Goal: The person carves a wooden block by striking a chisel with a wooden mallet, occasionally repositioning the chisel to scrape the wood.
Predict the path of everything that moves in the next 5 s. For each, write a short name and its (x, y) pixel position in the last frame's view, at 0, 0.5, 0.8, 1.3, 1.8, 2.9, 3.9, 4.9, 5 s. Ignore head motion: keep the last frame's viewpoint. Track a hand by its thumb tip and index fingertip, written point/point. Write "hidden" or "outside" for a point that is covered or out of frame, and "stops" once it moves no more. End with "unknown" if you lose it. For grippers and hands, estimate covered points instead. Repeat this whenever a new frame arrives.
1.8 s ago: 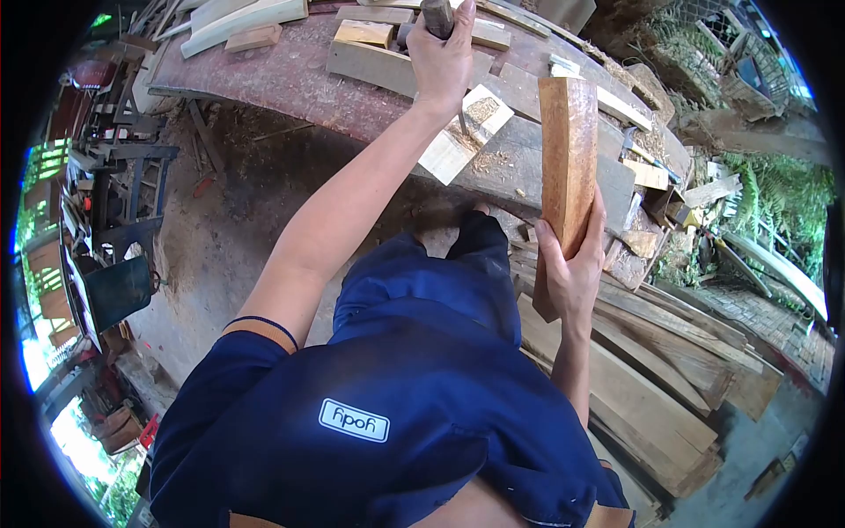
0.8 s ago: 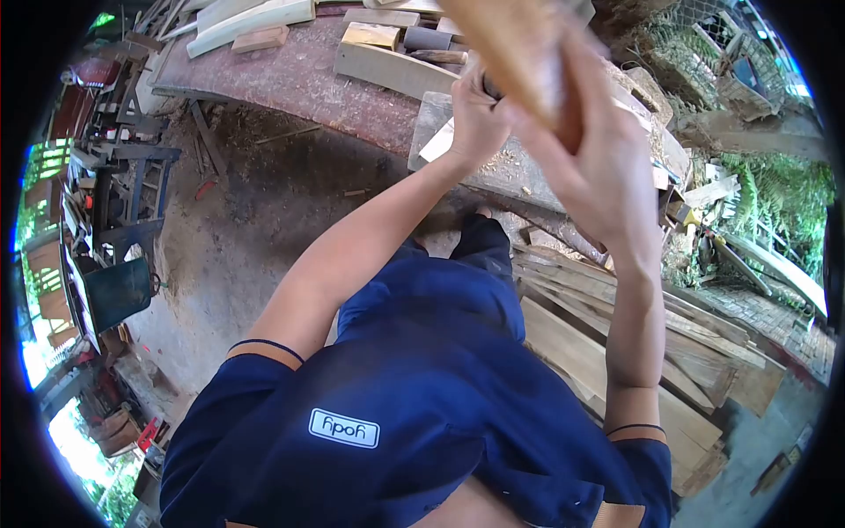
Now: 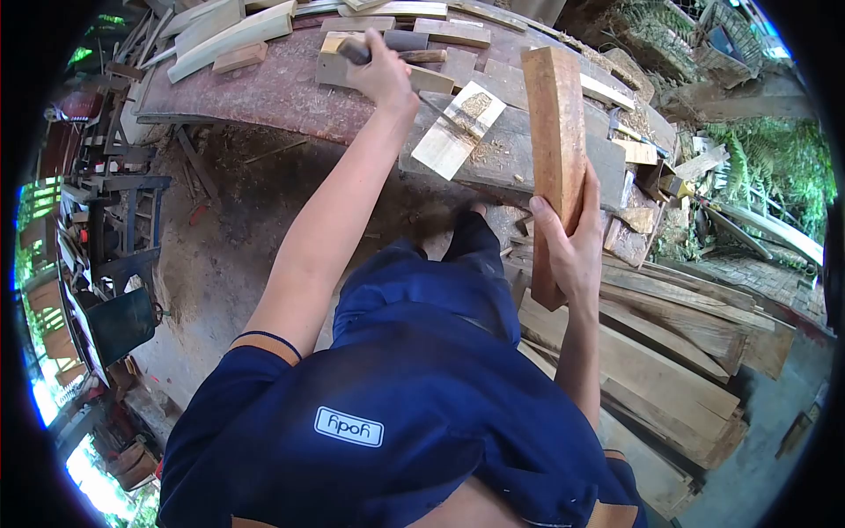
chisel with dark wooden handle: (362, 57) (480, 56) (506, 93) (448, 32) (464, 33) (450, 33) (518, 101) (535, 137) (537, 137)
long brown wooden mallet: (558, 165) (585, 132) (556, 98) (552, 132) (572, 153) (568, 132) (575, 120) (584, 122) (616, 115)
left hand: (370, 32)/(378, 49) (513, 47)/(499, 64) (529, 93)/(530, 85) (475, 22)/(474, 46) (498, 27)/(485, 48) (477, 23)/(469, 41) (539, 102)/(536, 95) (549, 143)/(545, 130) (547, 146)/(542, 133)
right hand: (536, 203)/(581, 158) (563, 175)/(609, 125) (555, 150)/(593, 72) (533, 183)/(585, 111) (550, 194)/(598, 146) (548, 171)/(594, 125) (553, 172)/(607, 109) (567, 180)/(620, 114) (577, 186)/(648, 125)

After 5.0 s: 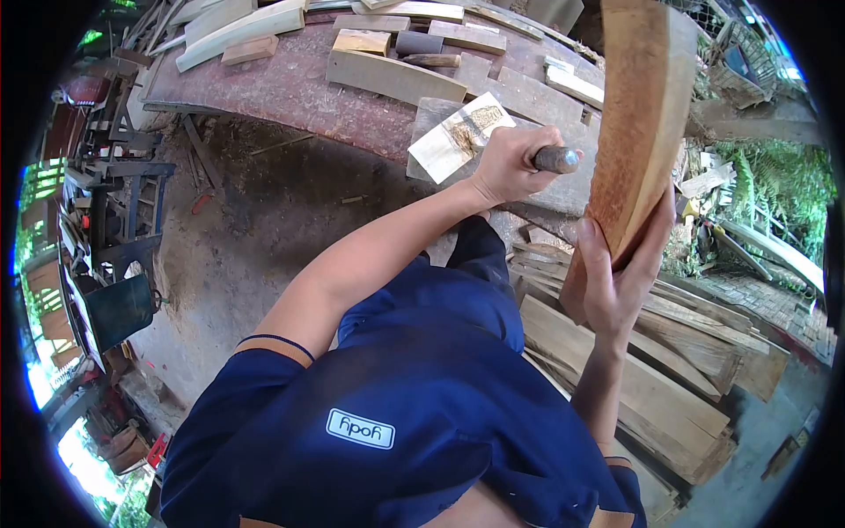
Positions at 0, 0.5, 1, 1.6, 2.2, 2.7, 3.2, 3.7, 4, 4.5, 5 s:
chisel with dark wooden handle: (549, 158) (475, 46) (528, 92) (490, 61) (453, 53) (473, 57) (498, 83) (380, 57) (412, 51) (496, 113) (401, 61)
long brown wooden mallet: (634, 152) (581, 180) (636, 121) (584, 145) (572, 171) (571, 158) (601, 127) (574, 148) (570, 157) (553, 115) (556, 146)
left hand: (559, 168)/(555, 156) (504, 34)/(490, 72) (551, 92)/(543, 87) (521, 56)/(508, 75) (475, 44)/(469, 58) (506, 55)/(485, 57) (523, 86)/(519, 89) (404, 34)/(404, 59) (441, 31)/(437, 63) (527, 101)/(521, 111) (425, 39)/(428, 69)
right hand: (587, 220)/(664, 164) (558, 223)/(614, 171) (612, 135)/(661, 78) (565, 190)/(623, 126) (549, 213)/(600, 166) (552, 198)/(598, 147) (557, 141)/(613, 62) (557, 187)/(601, 133) (555, 191)/(590, 148) (547, 176)/(590, 99) (537, 195)/(588, 126)

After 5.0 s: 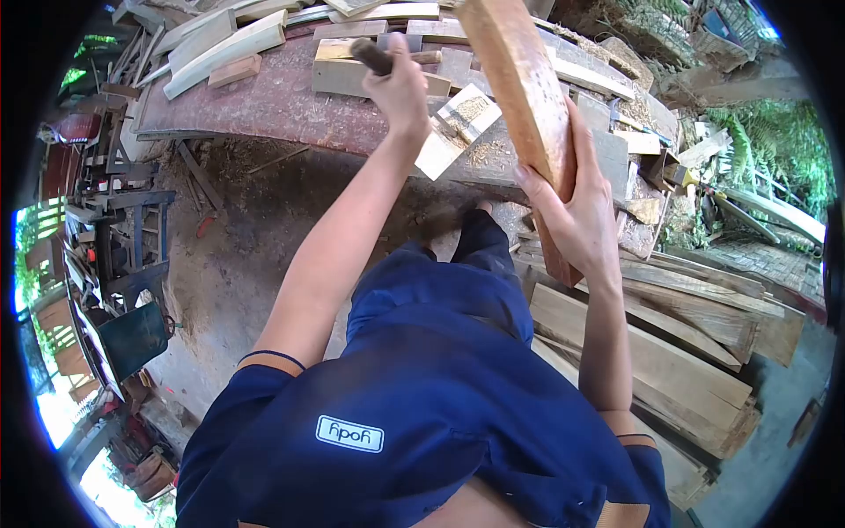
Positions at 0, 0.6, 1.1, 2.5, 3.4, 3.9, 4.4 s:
chisel with dark wooden handle: (378, 61) (427, 83) (447, 101) (549, 228) (417, 81) (471, 135) (467, 135)
long brown wooden mallet: (537, 121) (550, 146) (575, 113) (565, 141) (573, 163) (593, 131) (489, 164)
left hand: (398, 37)/(405, 66) (452, 87)/(446, 84) (473, 109)/(463, 102) (592, 290)/(591, 257) (457, 57)/(449, 90) (505, 123)/(492, 145) (514, 175)/(513, 159)
right hand: (524, 172)/(567, 98) (538, 189)/(582, 130) (540, 150)/(604, 57) (547, 170)/(586, 143) (557, 188)/(592, 162) (565, 175)/(616, 126) (500, 237)/(535, 145)

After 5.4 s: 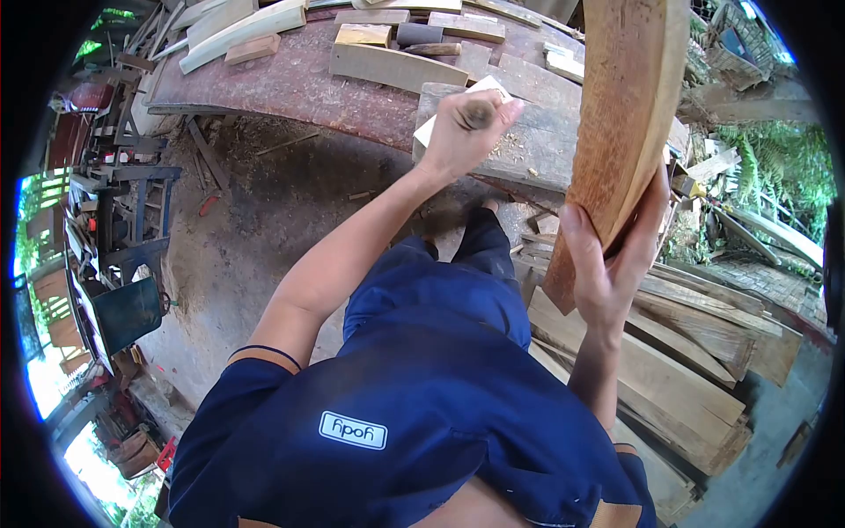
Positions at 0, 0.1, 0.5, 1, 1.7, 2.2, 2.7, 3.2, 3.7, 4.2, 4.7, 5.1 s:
chisel with dark wooden handle: (477, 116) (495, 132) (483, 112) (451, 85) (497, 145) (440, 69) (500, 134) (496, 140) (460, 83) (508, 161) (458, 71) (479, 107)
long brown wooden mallet: (618, 145) (561, 137) (547, 132) (565, 158) (533, 135) (573, 153) (611, 130) (541, 138) (579, 163) (550, 157) (590, 162) (577, 165)
left hand: (523, 109)/(494, 134) (530, 127)/(510, 141) (515, 107)/(507, 126) (495, 73)/(476, 107) (530, 153)/(536, 141) (484, 57)/(467, 92) (536, 129)/(512, 140) (527, 144)/(522, 139) (504, 76)/(488, 106) (544, 167)/(521, 164) (500, 62)/(479, 95) (520, 102)/(498, 127)
right hand: (567, 205)/(645, 139) (533, 208)/(601, 126) (533, 191)/(592, 115) (547, 203)/(602, 149) (520, 216)/(584, 131) (546, 203)/(602, 153) (566, 192)/(647, 130) (526, 200)/(581, 125) (553, 208)/(610, 160) (534, 227)/(595, 156) (556, 214)/(622, 165) (546, 217)/(610, 167)

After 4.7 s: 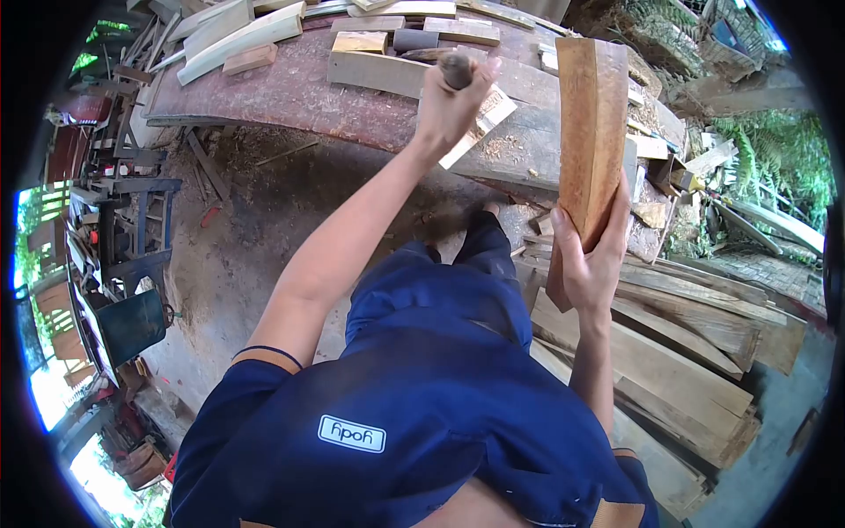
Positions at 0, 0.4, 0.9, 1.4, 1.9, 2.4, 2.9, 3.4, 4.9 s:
chisel with dark wooden handle: (457, 74) (479, 109) (478, 110) (461, 100) (509, 159) (433, 63) (470, 95) hidden (440, 58)
long brown wooden mallet: (590, 158) (577, 162) (553, 154) (566, 163) (566, 157) (585, 159) (587, 150) (538, 147) (568, 153)
left hand: (498, 64)/(479, 97) (519, 103)/(498, 128) (518, 102)/(508, 126) (504, 89)/(485, 121) (530, 166)/(522, 158) (472, 48)/(462, 82) (511, 83)/(492, 119) (536, 146)/(530, 142) (473, 40)/(464, 76)
right hand: (559, 211)/(622, 160) (549, 215)/(610, 163) (531, 216)/(591, 149) (541, 218)/(603, 158) (533, 231)/(604, 165) (554, 207)/(619, 156) (553, 210)/(617, 156) (527, 217)/(585, 140) (548, 194)/(596, 147)

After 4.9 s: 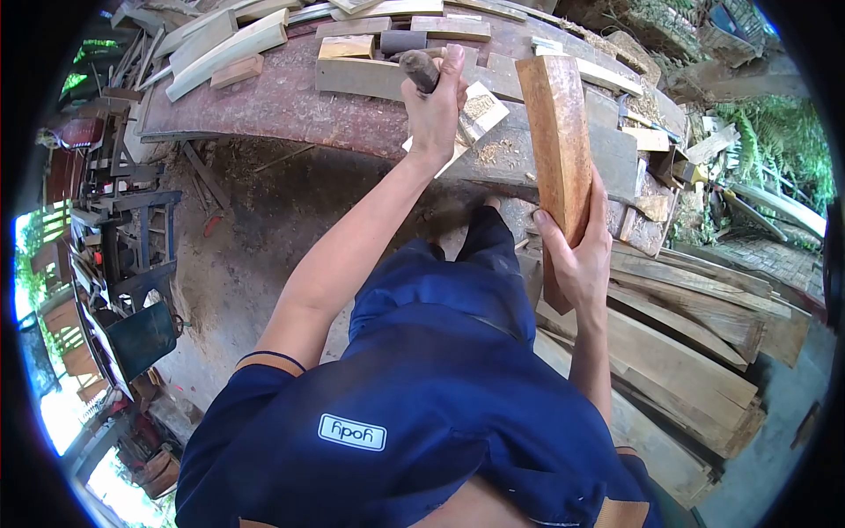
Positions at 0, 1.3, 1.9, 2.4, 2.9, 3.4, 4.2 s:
chisel with dark wooden handle: (422, 74) (393, 78) (375, 73) (416, 73) (481, 107) (446, 93) (381, 77)
long brown wooden mallet: (562, 169) (531, 137) (552, 174) (560, 179) (600, 140) (517, 139) (557, 184)
left hand: (456, 52)/(450, 91) (429, 59)/(426, 91) (393, 45)/(402, 83) (449, 49)/(445, 87) (515, 96)/(509, 114) (478, 77)/(483, 87) (400, 46)/(411, 84)
right hand: (541, 214)/(592, 161) (525, 199)/(565, 117) (537, 216)/(588, 158) (546, 220)/(595, 164) (562, 181)/(625, 92) (518, 206)/(558, 113) (544, 224)/(592, 169)

